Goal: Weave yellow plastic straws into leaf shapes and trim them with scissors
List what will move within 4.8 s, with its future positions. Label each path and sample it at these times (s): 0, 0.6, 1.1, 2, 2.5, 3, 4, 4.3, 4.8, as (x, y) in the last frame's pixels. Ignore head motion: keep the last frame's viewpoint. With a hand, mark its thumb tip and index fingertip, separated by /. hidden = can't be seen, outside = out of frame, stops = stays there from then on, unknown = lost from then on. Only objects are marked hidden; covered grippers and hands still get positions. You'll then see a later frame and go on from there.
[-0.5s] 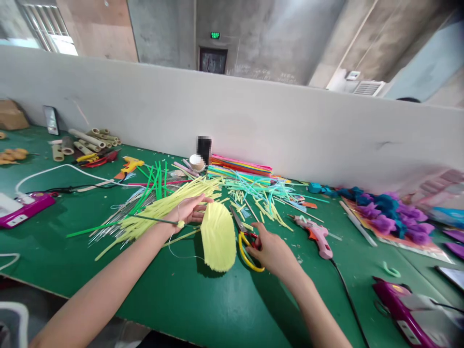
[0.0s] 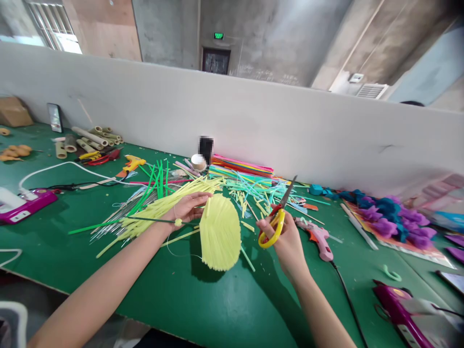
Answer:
yellow woven leaf with wire stem: (220, 233) (216, 238) (216, 245) (215, 253) (214, 253) (214, 255) (208, 279) (207, 278) (213, 272)
scissors with red and yellow handles: (276, 218) (250, 230) (249, 230) (248, 228) (246, 223) (243, 219) (258, 245) stops
left hand: (209, 198)/(211, 196) (207, 196)/(213, 198) (211, 200)/(218, 203) (213, 203)/(219, 211) (213, 203)/(220, 211) (210, 201)/(216, 209) (218, 219)/(220, 228) (218, 218)/(218, 227) (217, 215)/(219, 224)
right hand: (260, 219)/(269, 208) (253, 236)/(245, 222) (250, 234)/(243, 220) (250, 231)/(245, 219) (248, 226)/(244, 220) (242, 219)/(246, 218) (231, 230)/(229, 236) (222, 231)/(220, 235) (225, 225)/(225, 229)

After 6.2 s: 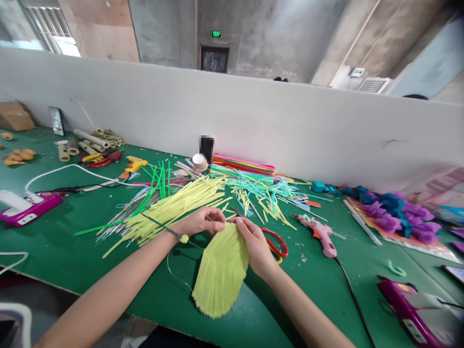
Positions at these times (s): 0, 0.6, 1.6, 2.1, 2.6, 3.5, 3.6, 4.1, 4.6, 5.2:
yellow woven leaf with wire stem: (221, 269) (222, 266) (219, 256) (220, 255) (222, 257) (223, 254) (224, 253) (221, 253) (223, 257) (221, 253)
scissors with red and yellow handles: (268, 242) (257, 238) (258, 228) (258, 230) (260, 232) (260, 229) (260, 228) (256, 226) (255, 221) (253, 218)
left hand: (226, 226)/(225, 226) (223, 215)/(229, 222) (213, 199)/(220, 213) (214, 200)/(221, 214) (215, 202)/(223, 215) (214, 200)/(221, 212) (213, 199)/(221, 211) (211, 197)/(220, 209) (212, 200)/(222, 212) (210, 199)/(220, 209)
right hand: (239, 217)/(229, 221) (270, 250)/(262, 227) (260, 237)/(256, 221) (259, 242)/(255, 225) (262, 243)/(256, 226) (259, 238)/(256, 222) (260, 236)/(256, 222) (266, 230)/(253, 218) (267, 219)/(257, 219) (257, 214)/(259, 218)

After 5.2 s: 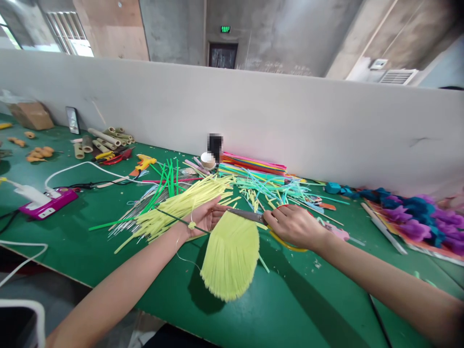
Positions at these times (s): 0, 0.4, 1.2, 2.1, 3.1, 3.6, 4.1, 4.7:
yellow woven leaf with wire stem: (231, 255) (230, 254) (231, 257) (231, 264) (229, 267) (227, 274) (224, 281) (223, 281)
scissors with red and yellow handles: (268, 221) (265, 216) (265, 220) (263, 219) (262, 226) (277, 240) (284, 254) (284, 254)
left hand: (219, 199)/(230, 209) (219, 198)/(230, 208) (220, 199)/(231, 210) (223, 199)/(230, 216) (222, 198)/(231, 217) (228, 204)/(234, 225) (232, 209)/(231, 231) (233, 210)/(230, 232)
right hand: (269, 217)/(271, 221) (266, 218)/(269, 213) (269, 216)/(271, 219) (258, 224)/(263, 215) (261, 225)/(269, 224) (278, 241)/(274, 234) (236, 227)/(239, 235) (237, 230)/(238, 235)

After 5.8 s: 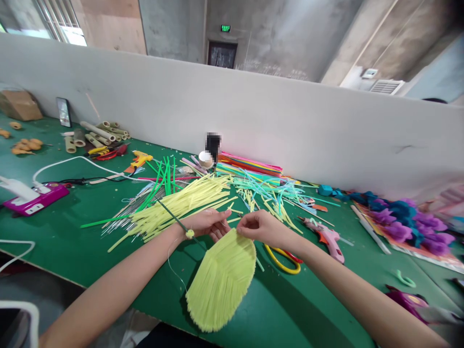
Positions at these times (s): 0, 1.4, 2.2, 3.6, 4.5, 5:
yellow woven leaf with wire stem: (222, 278) (250, 250) (244, 231) (237, 241) (236, 251) (237, 247)
left hand: (231, 210)/(228, 232) (226, 206)/(230, 216) (229, 211)/(231, 213) (233, 230)/(234, 228) (235, 232)/(238, 229) (231, 229)/(239, 222)
right hand: (239, 232)/(239, 236) (270, 215)/(261, 215) (263, 220)/(259, 217) (250, 233)/(240, 223) (250, 234)/(244, 234) (254, 230)/(246, 226)

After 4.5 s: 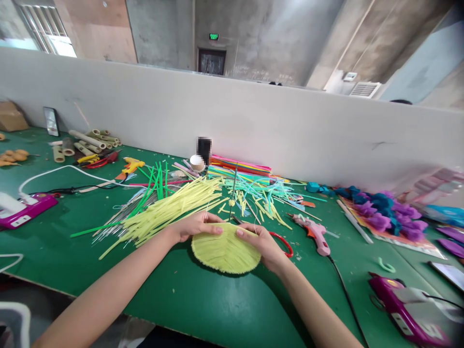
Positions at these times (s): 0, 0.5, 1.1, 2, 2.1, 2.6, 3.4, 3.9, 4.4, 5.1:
yellow woven leaf with wire stem: (226, 248) (227, 244) (227, 243) (231, 212) (229, 209) (221, 208) (216, 203) (223, 205) (247, 199) (240, 198)
left hand: (224, 230)/(228, 227) (220, 228)/(228, 221) (214, 229)/(228, 217) (210, 203)/(217, 199) (208, 202)/(215, 197) (204, 193)/(206, 192) (195, 187)/(198, 190) (196, 187)/(209, 189) (225, 240)/(235, 206) (215, 203)/(221, 202)
right hand: (238, 231)/(234, 232) (242, 227)/(236, 224) (247, 230)/(236, 222) (249, 224)/(255, 200) (251, 220)/(255, 202) (243, 219)/(238, 229) (235, 227)/(229, 238) (244, 219)/(238, 222) (258, 211)/(257, 211) (266, 210)/(260, 206)

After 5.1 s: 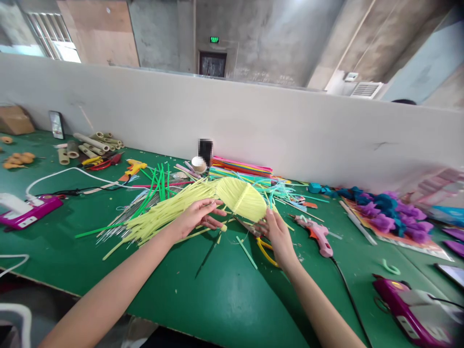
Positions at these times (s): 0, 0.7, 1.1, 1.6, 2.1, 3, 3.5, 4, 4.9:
yellow woven leaf with wire stem: (241, 199) (243, 209) (243, 209) (243, 210) (236, 208) (236, 213) (241, 211) (229, 205) (222, 185)
left hand: (217, 204)/(222, 204) (224, 212)/(228, 208) (223, 211)/(227, 207) (222, 211)/(225, 208) (210, 196)/(219, 203) (216, 206)/(217, 200) (216, 212)/(222, 204) (209, 197)/(211, 203) (217, 207)/(210, 190)
right hand: (268, 211)/(262, 207) (218, 191)/(220, 192) (218, 191)/(220, 192) (218, 190)/(220, 193) (235, 185)/(235, 179) (236, 191)/(232, 196) (241, 190)/(236, 194) (245, 188)/(239, 184) (240, 209)/(236, 207)

